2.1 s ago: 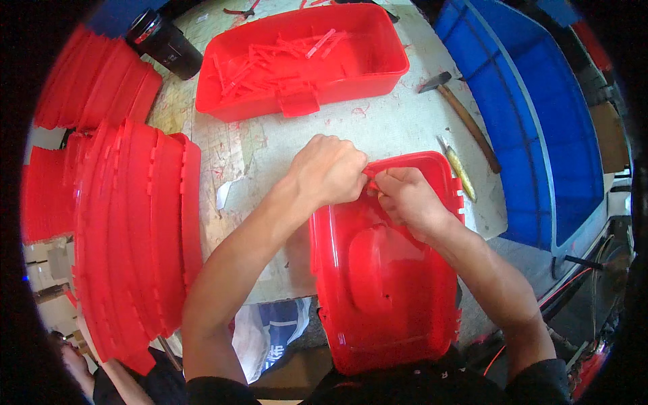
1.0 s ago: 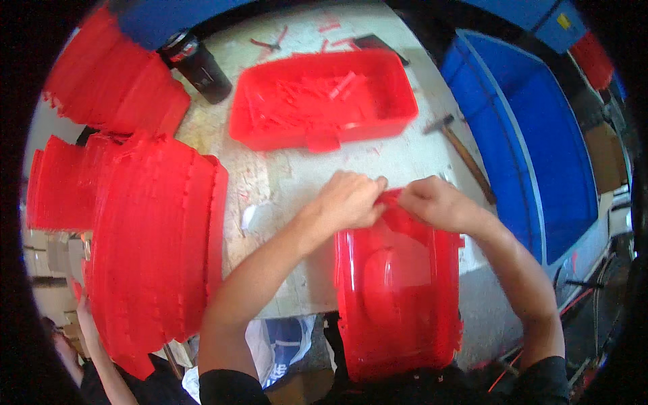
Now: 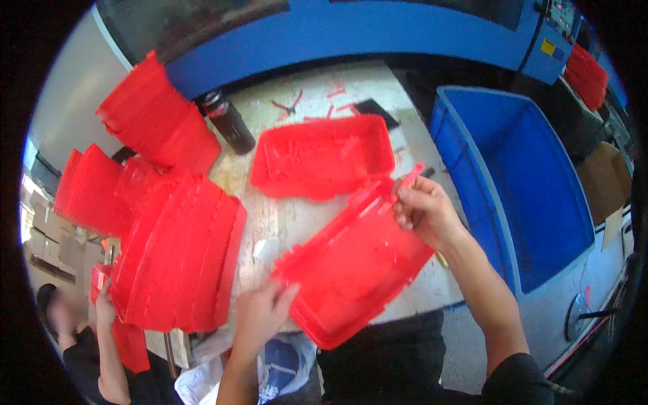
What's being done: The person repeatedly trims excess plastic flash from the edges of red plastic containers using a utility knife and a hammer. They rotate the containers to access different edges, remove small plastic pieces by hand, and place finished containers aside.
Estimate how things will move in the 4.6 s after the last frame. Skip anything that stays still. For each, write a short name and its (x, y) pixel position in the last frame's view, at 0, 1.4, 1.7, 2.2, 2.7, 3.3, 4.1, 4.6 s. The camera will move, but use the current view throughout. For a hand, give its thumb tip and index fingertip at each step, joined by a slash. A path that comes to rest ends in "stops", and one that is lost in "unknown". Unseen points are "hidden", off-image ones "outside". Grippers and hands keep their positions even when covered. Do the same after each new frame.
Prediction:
red plastic toolbox lid: (354, 265) (375, 301) (374, 302) (365, 306) (363, 310) (362, 311) (376, 311) (376, 313)
small red plastic pin: (410, 178) (367, 237) (363, 233) (369, 234) (367, 241) (368, 238) stops
left hand: (295, 288)/(287, 276) (352, 233)/(344, 224) (357, 236)/(349, 229) (358, 237)/(352, 231) (355, 241)/(352, 238) (359, 239)/(355, 234) (360, 239)/(360, 238) (360, 238)/(360, 237)
right hand: (401, 188)/(399, 193) (372, 239)/(379, 239) (368, 234)/(379, 236) (382, 238)/(390, 240) (371, 242)/(363, 247) (372, 237)/(367, 246) (377, 235)/(376, 241) (377, 239)/(375, 246)

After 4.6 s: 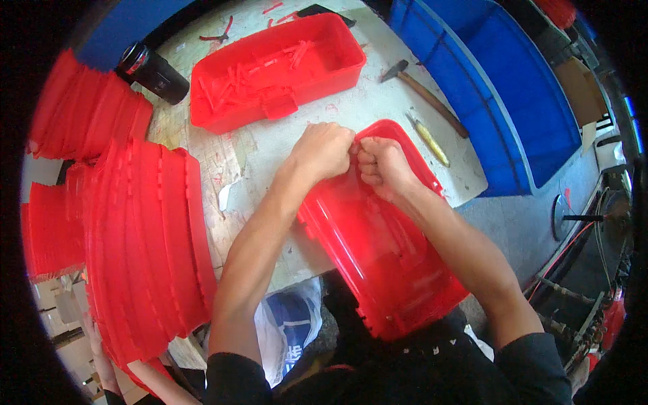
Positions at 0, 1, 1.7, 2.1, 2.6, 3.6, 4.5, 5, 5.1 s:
red plastic toolbox lid: (383, 235) (338, 228) (352, 211) (353, 211) (352, 210) (342, 215) (342, 209) stops
yellow-handled utility knife: (429, 141) (415, 129) (431, 192) (434, 187) (432, 198) (445, 174) (447, 207) (436, 156) (443, 145)
left hand: (340, 151)/(339, 149) (245, 198)/(225, 171) (368, 158)/(353, 142) (369, 158)/(356, 144) (368, 155)/(354, 143) (373, 154)/(356, 146) (372, 151)/(352, 145) (370, 152)/(351, 143) (365, 153)/(346, 144)
right hand: (362, 147)/(362, 155) (416, 138)/(417, 123) (436, 184)/(427, 200) (439, 183)/(429, 192) (433, 198)/(429, 205) (449, 175)/(454, 179) (434, 214)/(443, 201) (425, 156)/(426, 151) (430, 143)/(429, 142)

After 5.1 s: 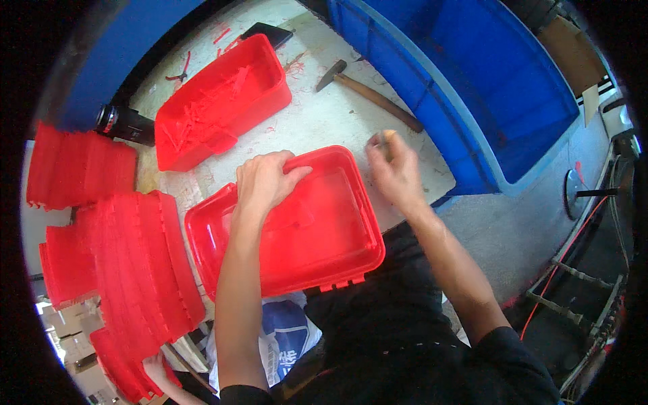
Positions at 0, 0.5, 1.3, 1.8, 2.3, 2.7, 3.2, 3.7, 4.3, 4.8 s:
red plastic toolbox lid: (290, 223) (273, 246) (286, 241) stops
yellow-handled utility knife: (386, 148) (402, 223) (381, 215) (373, 215) (387, 300) (378, 193) (397, 222) (406, 233) (392, 226) (384, 227)
left hand: (306, 170)/(290, 163) (208, 251)/(209, 239) (325, 186)/(304, 165) (320, 182)/(295, 175) (320, 181)/(295, 173) (329, 173)/(304, 166) (330, 165)/(310, 159) (331, 170)/(307, 160) (331, 169)/(307, 160) (331, 169)/(309, 165)
right hand: (371, 148)/(372, 146) (407, 226)/(399, 224) (383, 213)/(380, 227) (374, 213)/(373, 227) (391, 297)/(391, 296) (385, 194)/(389, 194) (404, 228)/(408, 229) (396, 240)/(404, 232) (397, 231)/(403, 230) (403, 247)/(411, 247)

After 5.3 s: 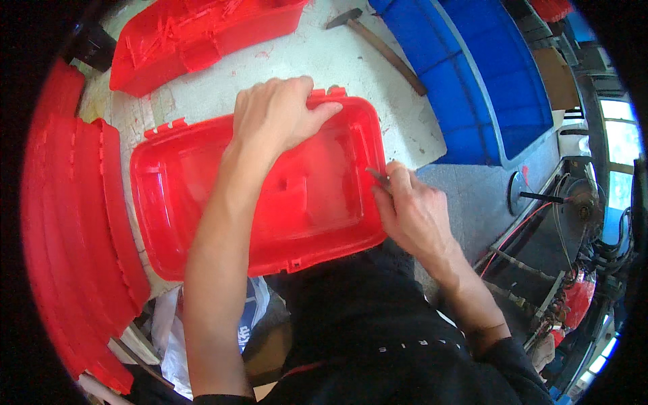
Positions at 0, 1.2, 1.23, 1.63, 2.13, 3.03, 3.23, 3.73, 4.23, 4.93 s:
red plastic toolbox lid: (267, 188) (268, 187) (269, 187) (268, 186) (268, 188) (264, 186) (259, 188) (246, 185) (286, 157) (286, 157)
yellow-handled utility knife: (383, 180) (365, 171) (364, 172) (375, 205) (365, 151) (382, 180) (393, 210) (423, 150) (395, 72) (395, 72)
left hand: (331, 107)/(302, 100) (319, 111)/(286, 106) (319, 111)/(286, 107) (318, 111)/(286, 109) (321, 109)/(286, 108) (319, 110)/(289, 105) (320, 112)/(295, 96) (267, 106)/(256, 88) (385, 220)/(394, 189) (155, 312)/(152, 313)
right hand: (379, 188)/(392, 178) (373, 165)/(366, 168) (372, 167)/(366, 170) (381, 191)/(375, 196) (375, 141)/(366, 150) (373, 191)/(388, 178) (386, 214)/(395, 209) (404, 150)/(416, 134) (449, 94)/(431, 77) (380, 246)/(368, 249)

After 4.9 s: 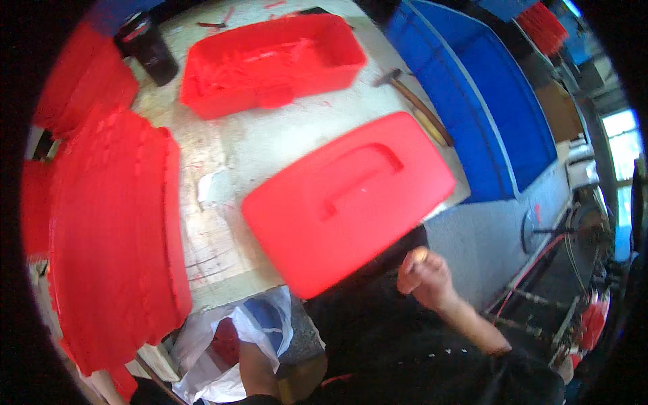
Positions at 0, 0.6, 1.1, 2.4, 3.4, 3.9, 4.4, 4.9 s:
red plastic toolbox lid: (349, 200) (349, 200) (349, 200) (349, 235) (349, 227) (348, 228) (349, 228) (342, 226)
red plastic carry handle: hidden hidden (338, 400) (369, 213) (375, 190) (378, 191) (374, 201) (350, 216)
left hand: (174, 332)/(170, 333) (192, 358)/(185, 362) outside/(246, 395) (297, 177)/(299, 157) (328, 129)/(327, 128) (326, 134)/(327, 133) (337, 156)/(330, 142) (319, 165)/(318, 149)
right hand: (427, 266)/(416, 270) (616, 273)/(612, 283) (580, 291)/(583, 294) (382, 221)/(375, 218) (379, 200)/(375, 198) (388, 203)/(382, 200) (378, 206)/(378, 198) (353, 240)/(359, 217)

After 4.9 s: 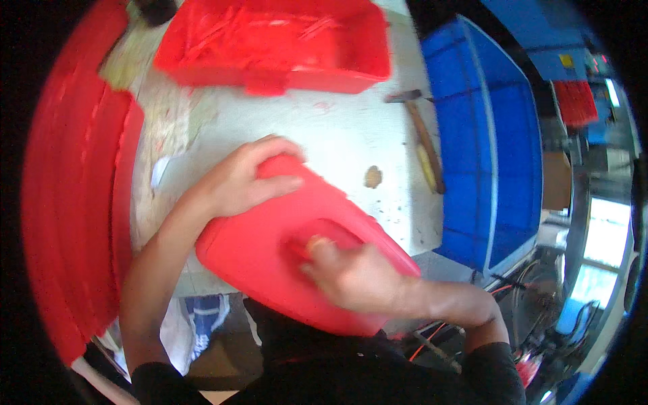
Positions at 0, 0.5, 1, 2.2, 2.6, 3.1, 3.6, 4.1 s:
red plastic toolbox lid: (299, 245) (311, 256) (346, 206) (355, 295) (347, 289) (349, 299) hidden hidden
yellow-handled utility knife: (426, 167) (419, 150) (409, 231) (381, 288) (377, 324) (379, 304) (424, 252) (337, 247)
red plastic carry handle: (309, 249) (324, 216) (336, 188) (388, 305) (384, 303) (386, 308) hidden hidden
left hand: (291, 183)/(296, 160) (339, 254)/(342, 206) (364, 146)/(330, 144) (321, 315)/(322, 277) (305, 313)/(310, 274) (315, 320)/(321, 281) unknown
right hand: (305, 276)/(318, 253) (416, 160)/(422, 152) (419, 232)/(416, 224) (391, 299)/(394, 295) (392, 322)/(392, 319) (374, 316)/(384, 303) (401, 256)/(411, 242) (509, 209)/(506, 204)

